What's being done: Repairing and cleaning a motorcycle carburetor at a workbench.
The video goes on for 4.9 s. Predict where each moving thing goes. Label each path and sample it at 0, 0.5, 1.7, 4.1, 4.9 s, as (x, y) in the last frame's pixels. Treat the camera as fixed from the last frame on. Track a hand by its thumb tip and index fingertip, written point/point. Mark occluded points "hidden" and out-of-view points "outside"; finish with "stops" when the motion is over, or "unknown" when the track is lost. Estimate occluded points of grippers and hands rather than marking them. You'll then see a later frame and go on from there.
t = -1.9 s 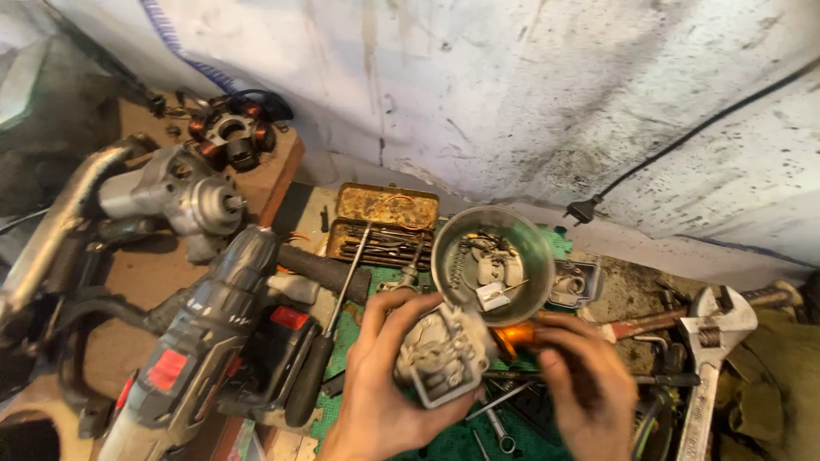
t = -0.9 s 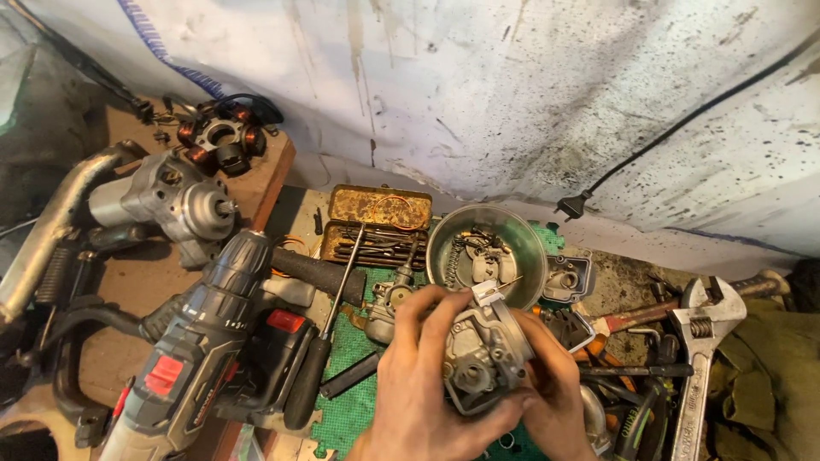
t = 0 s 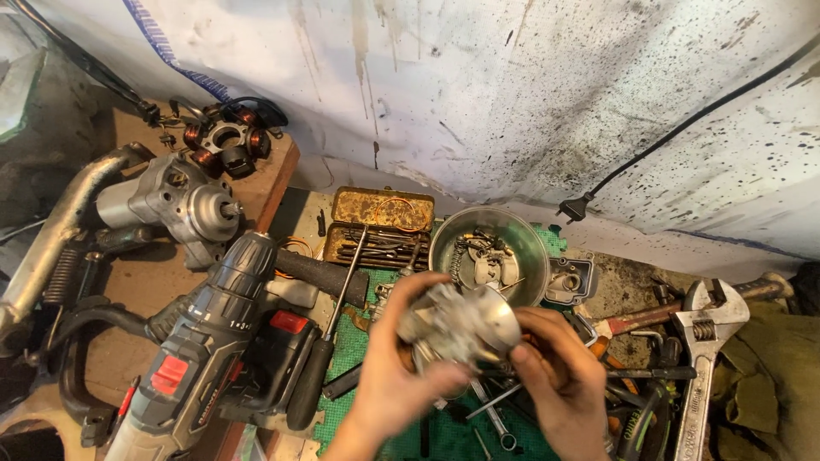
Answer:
silver carburetor body: (459, 329) (478, 328) (463, 340) (522, 294) (542, 333)
large black cloth: hidden hidden hidden (794, 422) outside
left hand: (480, 376)/(444, 279) (396, 323)/(441, 282) (419, 328)/(478, 301) (496, 306)/(527, 284) (522, 349)/(541, 292)
right hand: (520, 354)/(515, 319) (518, 350)/(529, 307) (570, 359)/(575, 339) outside (729, 438)/(735, 392)

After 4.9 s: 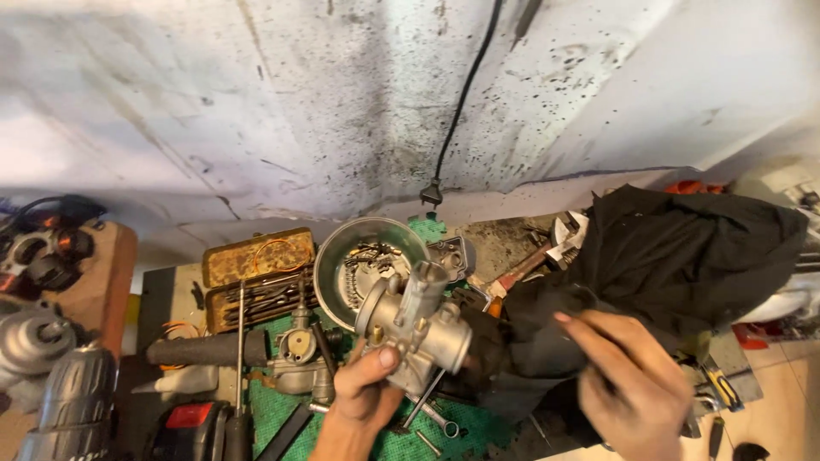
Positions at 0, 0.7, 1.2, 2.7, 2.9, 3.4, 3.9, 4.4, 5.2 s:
silver carburetor body: (413, 327) (350, 378) (322, 327) (376, 348) (344, 348) (322, 380) (409, 337) (365, 347) (420, 371)
large black cloth: (653, 295) (603, 316) (601, 302) (586, 319) (574, 320) (580, 314) (588, 310) (558, 318) (587, 309)
left hand: (388, 352)/(409, 285) (316, 416)/(366, 312) (286, 368)/(355, 284) (370, 392)/(379, 293) (341, 384)/(361, 293) (286, 418)/(347, 315) (381, 411)/(367, 266) (385, 429)/(335, 295) (437, 446)/(398, 388)
right hand: (581, 353)/(566, 314) (449, 305)/(456, 250) (509, 309)/(497, 290) (418, 383)/(438, 323) (441, 352)/(404, 301) (482, 311)/(447, 287) (472, 344)/(477, 318) (476, 313)/(462, 284) (442, 342)/(439, 323)

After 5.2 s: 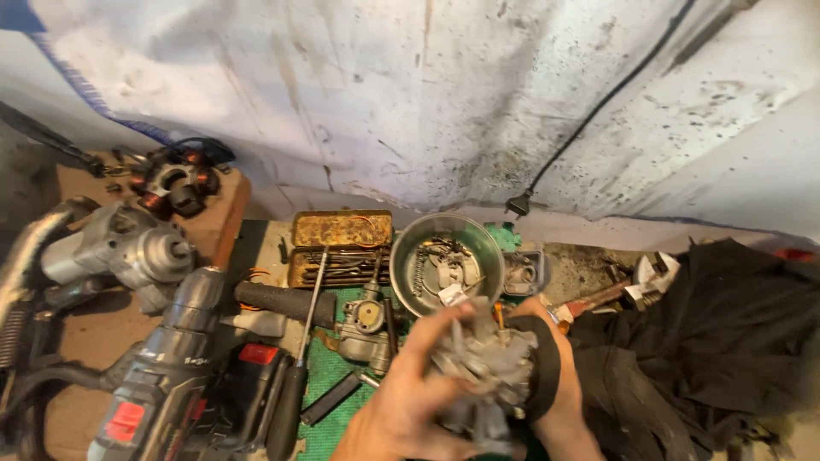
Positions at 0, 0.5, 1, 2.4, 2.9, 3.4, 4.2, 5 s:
silver carburetor body: (487, 371) (478, 359) (420, 316) (362, 278) (393, 298) (385, 315) (375, 305) (393, 316)
large black cloth: (685, 352) (689, 353) (682, 354) (572, 345) stops
silver open-end wrench: (378, 385) (378, 385) (378, 385) (378, 385) hidden hidden (587, 399) (445, 361)
left hand: (492, 448)/(476, 378) (525, 447)/(450, 320) (405, 371)/(379, 274) (320, 279)/(366, 236) (324, 295)/(392, 261) (309, 307)/(408, 277) (315, 295)/(385, 259) (355, 299)/(372, 266)
right hand: (511, 349)/(506, 331) (529, 355)/(534, 335) (720, 315)/(725, 307) (449, 422)/(450, 407) (429, 434)/(434, 424) (420, 426)/(423, 407) (557, 401)/(559, 371) (477, 360)/(474, 324)

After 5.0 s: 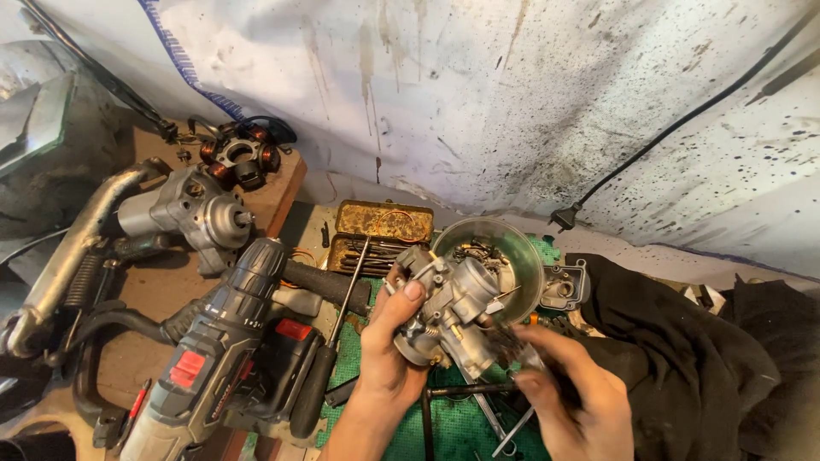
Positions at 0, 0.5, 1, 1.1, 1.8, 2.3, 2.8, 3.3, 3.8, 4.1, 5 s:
silver carburetor body: (445, 311) (441, 312) (432, 313) (432, 312) (431, 321) (432, 322) (441, 329) (441, 329) (436, 331) (437, 324) (451, 294)
silver open-end wrench: (528, 359) (517, 348) (501, 358) (499, 352) (497, 371) (522, 371) (519, 386) (524, 384) (511, 393) (519, 387) (560, 342)
left hand: (411, 289)/(426, 260) (414, 295)/(416, 263) (416, 306)/(410, 265) (416, 307)/(410, 268) (413, 334)/(399, 274) (428, 347)/(398, 286) (411, 333)/(383, 271) (435, 350)/(407, 277) (419, 341)/(370, 281) (437, 352)/(406, 283) (426, 280)/(426, 261)
right hand: (522, 365)/(523, 329) (512, 347)/(514, 309) (511, 348)/(510, 306) (514, 345)/(511, 304) (517, 362)/(509, 309) (507, 357)/(514, 319) (521, 363)/(516, 324) (520, 363)/(518, 327) (529, 358)/(514, 318) (527, 362)/(517, 319) (550, 336)/(553, 312)

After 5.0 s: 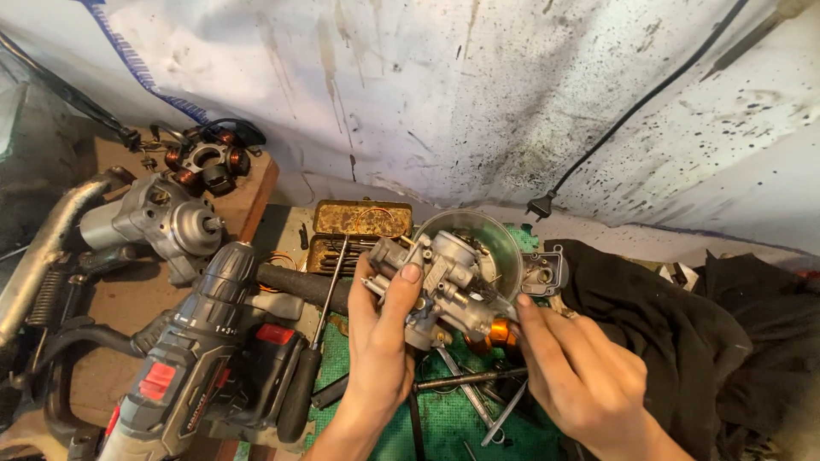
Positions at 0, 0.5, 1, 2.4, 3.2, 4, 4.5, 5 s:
silver carburetor body: (433, 288) (439, 290) (436, 289) (427, 285) (423, 280) (430, 285) (442, 293) (472, 330)
silver open-end wrench: (515, 315) (533, 317) (532, 339) (515, 317) (524, 331) (527, 372) (486, 369) (486, 369)
left hand: (407, 275)/(409, 257) (439, 298)/(405, 256) (427, 301)/(401, 254) (405, 274)/(401, 251) (395, 265)/(384, 232) (388, 249)/(432, 244) (422, 265)/(428, 242) (425, 272)/(481, 276)
right hand: (532, 324)/(532, 300) (540, 323)/(529, 317) (529, 326)/(523, 308) (506, 323)/(516, 298) (527, 314)/(513, 323) (516, 368)/(524, 355) (490, 321)/(497, 286) (517, 340)/(521, 270)

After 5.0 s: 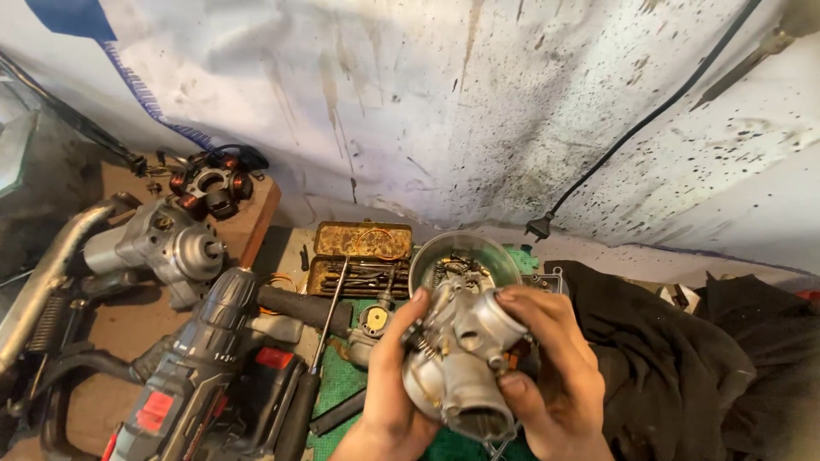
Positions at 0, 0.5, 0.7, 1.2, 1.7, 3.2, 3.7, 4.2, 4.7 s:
silver carburetor body: (464, 359) (455, 360) (428, 301) (444, 296) (473, 300) (499, 328) (490, 339) (474, 350) (460, 351)
large black cloth: (692, 365) (692, 365) (692, 365) (692, 365) (692, 365) (760, 372) (744, 377) (732, 371) (732, 389)
left hand: (416, 299)/(474, 301) (402, 308)/(429, 291) (430, 308)/(401, 243) (464, 317)/(447, 257) (472, 303)/(458, 255) (479, 317)/(463, 272) (495, 336)/(470, 281) (495, 372)/(463, 297) (422, 301)/(468, 286)
right hand: (506, 371)/(511, 298) (502, 373)/(509, 299) (533, 321)/(519, 269) (601, 231)/(529, 193) (573, 250)/(512, 201) (548, 339)/(550, 314) (538, 315)/(546, 292) (529, 331)/(529, 313) (596, 292)/(609, 281)

